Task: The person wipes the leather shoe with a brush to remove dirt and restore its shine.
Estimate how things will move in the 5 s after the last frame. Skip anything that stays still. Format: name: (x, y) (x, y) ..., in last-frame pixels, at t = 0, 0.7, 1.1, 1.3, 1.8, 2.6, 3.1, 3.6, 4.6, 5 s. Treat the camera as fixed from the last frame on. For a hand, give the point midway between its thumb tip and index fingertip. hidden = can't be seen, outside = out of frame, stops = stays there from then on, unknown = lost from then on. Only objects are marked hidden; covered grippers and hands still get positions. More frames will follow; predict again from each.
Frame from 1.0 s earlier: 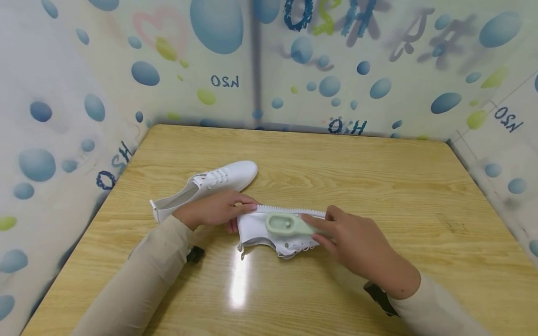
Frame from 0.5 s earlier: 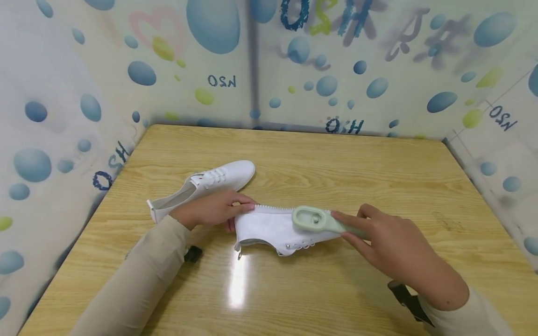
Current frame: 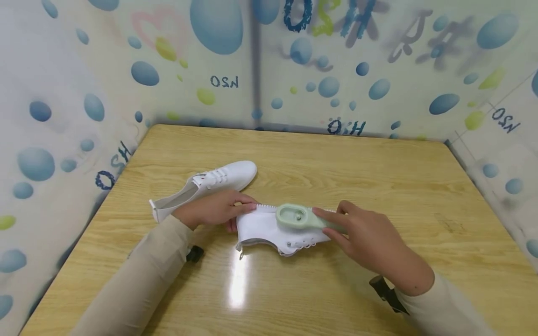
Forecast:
light green shoe brush: (308, 219) (309, 220) (304, 222) (299, 221) (289, 221) (291, 225) (287, 225) (324, 224) (308, 229) (324, 232)
right hand: (314, 224) (315, 225) (311, 227) (305, 226) (295, 225) (298, 229) (294, 229) (329, 229) (314, 233) (329, 237)

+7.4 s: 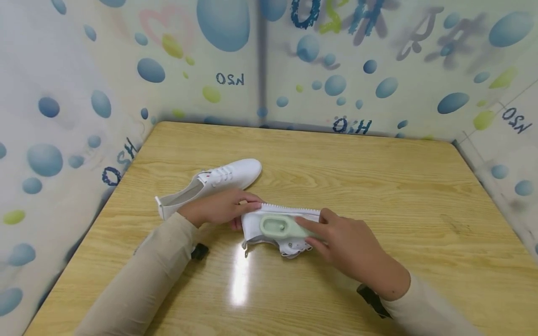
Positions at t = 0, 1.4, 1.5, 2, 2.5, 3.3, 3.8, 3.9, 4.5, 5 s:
white leather shoe: (292, 237) (304, 204) (304, 203) (319, 186) (327, 166) (335, 157) stops
light green shoe brush: (291, 227) (348, 188) (342, 198) (326, 225) stops
left hand: (259, 208) (258, 212) (256, 216) (268, 206) (285, 184) (285, 164) (265, 171) (251, 171) (183, 188) (177, 205)
right hand: (296, 233) (354, 195) (348, 204) (332, 228) stops

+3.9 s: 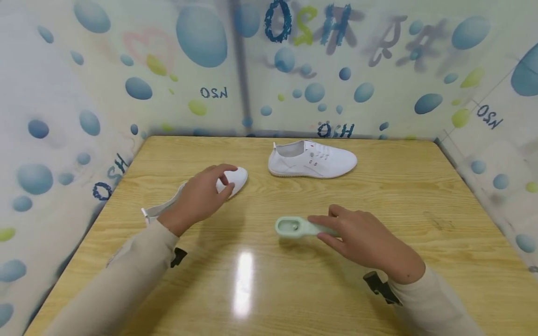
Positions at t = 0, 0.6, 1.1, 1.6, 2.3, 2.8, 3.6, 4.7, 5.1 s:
white leather shoe: (178, 196) (178, 196) (178, 196) (195, 199) (208, 207) (233, 214) (268, 228) (281, 213) (279, 208)
light green shoe brush: (307, 227) (306, 228) (306, 228) (307, 227) (307, 230) (301, 235) (294, 241) (288, 219) (272, 216)
left hand: (232, 178) (168, 198) (163, 214) (166, 221) (176, 227) (199, 231) (233, 244) (244, 215) (246, 218)
right hand: (309, 229) (309, 231) (309, 231) (310, 230) (309, 232) (305, 237) (299, 242) (292, 224) (276, 220)

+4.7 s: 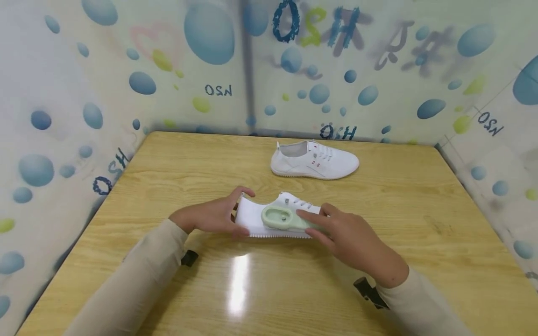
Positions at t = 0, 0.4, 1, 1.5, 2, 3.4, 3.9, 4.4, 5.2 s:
light green shoe brush: (293, 219) (276, 216) (285, 218) (266, 220) (282, 221) (285, 217) (298, 216) (291, 218) (301, 219)
right hand: (297, 224) (280, 220) (290, 221) (272, 225) (287, 226) (290, 221) (302, 220) (297, 222) (306, 222)

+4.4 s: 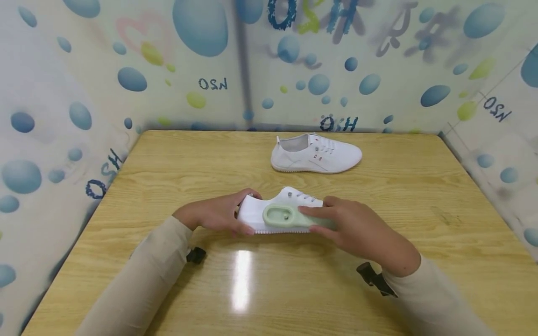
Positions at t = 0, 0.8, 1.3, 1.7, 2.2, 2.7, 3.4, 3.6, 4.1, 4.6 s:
light green shoe brush: (295, 217) (306, 217) (292, 217) (312, 217) (293, 217) (315, 215) (300, 215) (315, 215) (304, 220) (300, 223)
right hand: (301, 221) (310, 221) (298, 223) (315, 221) (299, 222) (319, 219) (305, 221) (318, 219) (312, 223) (302, 228)

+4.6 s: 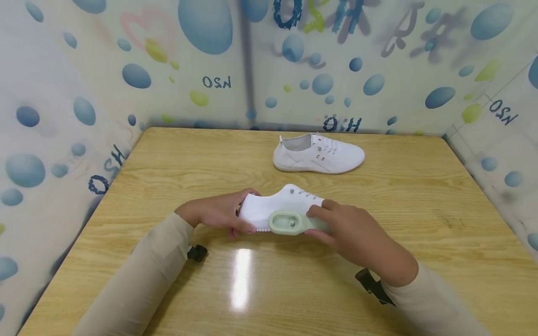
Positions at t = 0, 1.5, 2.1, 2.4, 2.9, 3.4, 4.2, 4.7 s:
light green shoe brush: (302, 223) (296, 224) (293, 222) (291, 222) (293, 223) (323, 220) (318, 218) (326, 214)
right hand: (304, 228) (297, 226) (292, 225) (291, 225) (295, 226) (321, 224) (315, 219) (323, 217)

